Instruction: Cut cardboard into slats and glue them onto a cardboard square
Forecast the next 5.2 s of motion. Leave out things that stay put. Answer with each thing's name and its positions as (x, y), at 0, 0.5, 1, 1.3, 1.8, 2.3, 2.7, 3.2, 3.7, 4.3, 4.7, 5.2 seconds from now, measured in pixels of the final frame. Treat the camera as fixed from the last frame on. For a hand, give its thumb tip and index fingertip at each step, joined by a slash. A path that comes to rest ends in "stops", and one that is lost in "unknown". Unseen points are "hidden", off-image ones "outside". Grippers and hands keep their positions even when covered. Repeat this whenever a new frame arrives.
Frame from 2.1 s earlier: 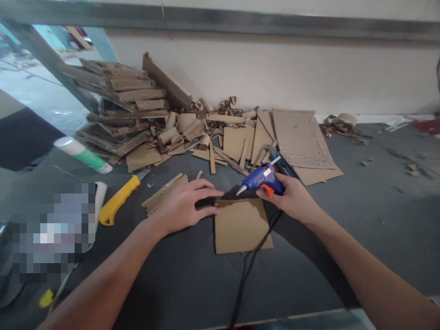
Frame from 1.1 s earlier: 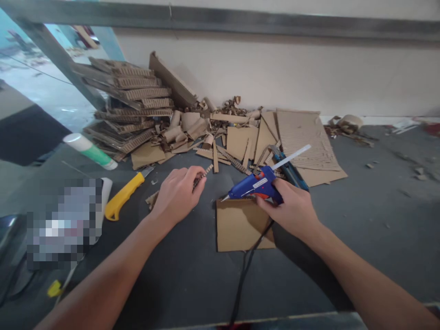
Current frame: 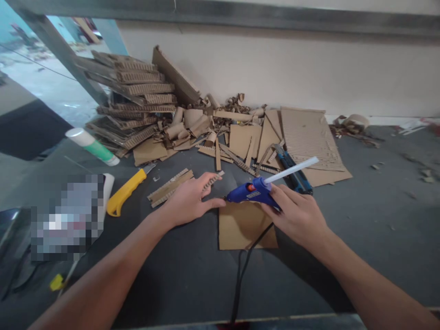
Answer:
blue hot glue gun: (254, 192) (257, 191) (261, 190) (267, 188) (272, 186) (276, 185) (286, 183) (298, 179) (288, 177) (278, 186) (284, 184) (301, 180)
corrugated cardboard slat: (209, 183) (216, 192) stops
left hand: (225, 200)/(220, 180) (228, 213)/(218, 199) stops
right hand: (267, 198)/(262, 188) (270, 198)/(263, 187) (273, 196)/(267, 184) (280, 194)/(274, 183) (277, 193)/(281, 183) (291, 191)/(286, 182) (302, 190)/(298, 182) (310, 187)/(309, 178) (282, 186)/(298, 185) (289, 190)/(286, 181) (298, 189)/(295, 183) (317, 184)/(315, 182)

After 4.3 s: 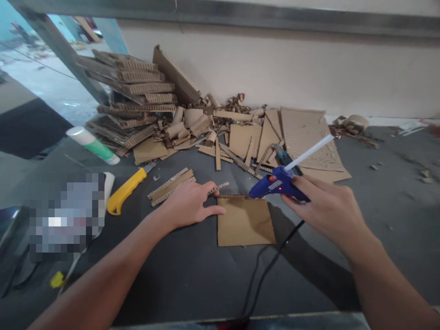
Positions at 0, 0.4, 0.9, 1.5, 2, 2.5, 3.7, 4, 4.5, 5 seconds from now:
blue hot glue gun: (277, 185) (284, 183) (300, 180) (283, 171) (266, 189) (272, 179) (261, 186) stops
corrugated cardboard slat: (214, 190) (214, 189) (214, 189) (219, 190) (236, 198) (240, 198) stops
left hand: (225, 209)/(214, 197) (226, 210)/(214, 197) (226, 210)/(215, 197) (216, 196)/(219, 194) (231, 206)/(230, 199) (228, 216)/(225, 191) (221, 199)/(226, 196) (223, 197)/(227, 196) (225, 197)/(226, 197) (220, 195)/(225, 197)
right hand: (288, 190)/(285, 180) (297, 188)/(294, 183) (316, 184)/(314, 181) (263, 190)/(275, 188) (253, 203)/(263, 195) (262, 193)/(266, 185) (260, 195)/(262, 187) (256, 193)/(260, 185) stops

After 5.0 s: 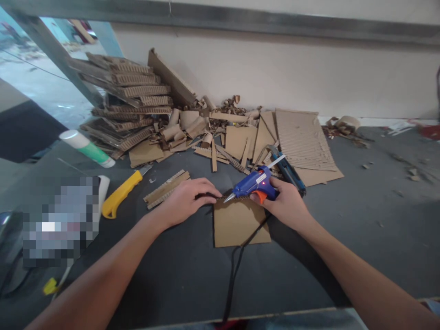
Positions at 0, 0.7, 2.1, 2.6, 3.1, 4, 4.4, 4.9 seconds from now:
blue hot glue gun: (255, 185) (266, 175) (275, 167) (269, 171) (254, 186) (248, 192) stops
left hand: (216, 196)/(222, 199) (219, 198)/(223, 194) (191, 175)/(190, 172) (192, 188)/(191, 181) (189, 181)/(189, 186) (201, 186)/(212, 177) (223, 210)/(219, 189) (225, 216)/(213, 197)
right hand: (252, 194)/(256, 189) (259, 188)/(265, 186) (263, 181)/(271, 181) (256, 189)/(266, 179) (253, 195)/(258, 186) (255, 198)/(254, 193) (257, 197)/(256, 192) (261, 197)/(256, 190)

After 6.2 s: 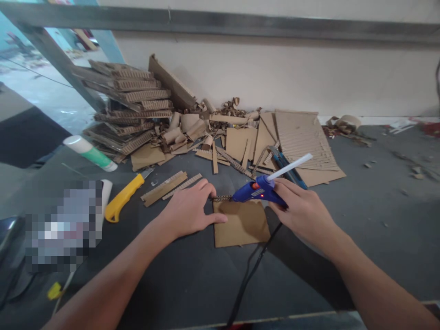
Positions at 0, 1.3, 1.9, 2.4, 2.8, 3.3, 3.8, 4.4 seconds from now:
blue hot glue gun: (259, 191) (271, 191) (268, 189) (276, 188) (285, 185) (272, 176) (277, 191) (276, 187)
right hand: (276, 195)/(264, 187) (286, 193)/(283, 191) (284, 193)/(276, 187) (297, 194)/(282, 186) (307, 192)/(292, 180) (273, 189)/(281, 182) (281, 197)/(284, 195) (282, 198)/(285, 191)

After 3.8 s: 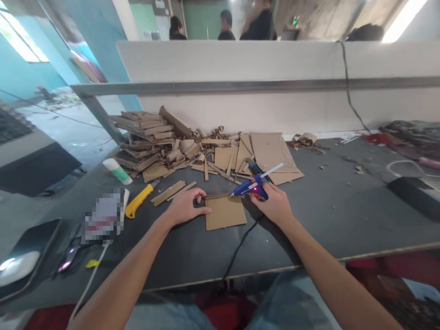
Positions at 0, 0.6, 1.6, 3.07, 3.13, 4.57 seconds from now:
blue hot glue gun: (251, 188) (251, 186) (258, 183) (269, 175) stops
left hand: (211, 208)/(204, 198) (211, 211)/(205, 199) (210, 211)/(204, 199) (187, 189)/(190, 180) (185, 187)/(190, 179) (219, 196)/(219, 191)
right hand: (254, 192)/(257, 191) (255, 193)/(259, 188) (264, 191)/(263, 183) (265, 186)/(269, 181) (265, 186)/(269, 182) (258, 184)/(265, 186)

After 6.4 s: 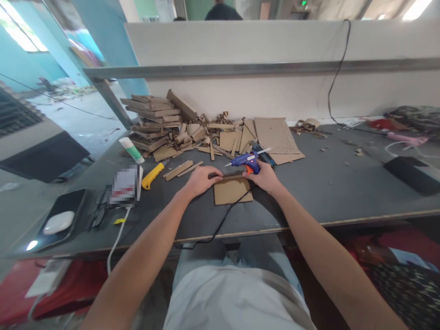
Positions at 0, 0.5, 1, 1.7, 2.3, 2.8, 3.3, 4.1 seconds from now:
blue hot glue gun: (246, 162) (246, 163) (244, 162) (241, 159) (238, 155) (236, 158) (247, 151) (240, 159)
corrugated cardboard slat: (232, 175) (230, 175) (230, 173) (226, 167) stops
left hand: (222, 178)/(222, 178) (222, 179)/(223, 177) (222, 179)/(221, 176) (220, 174)/(221, 171) (217, 165)/(217, 168) (222, 167)/(214, 168) (217, 163)/(219, 165) (216, 168)/(217, 169)
right hand: (243, 173)/(247, 169) (243, 174)/(246, 171) (243, 175)/(245, 171) (239, 170)/(243, 167) (234, 163)/(238, 162) (233, 164)/(238, 163) (241, 157)/(244, 160) (237, 163)/(242, 162)

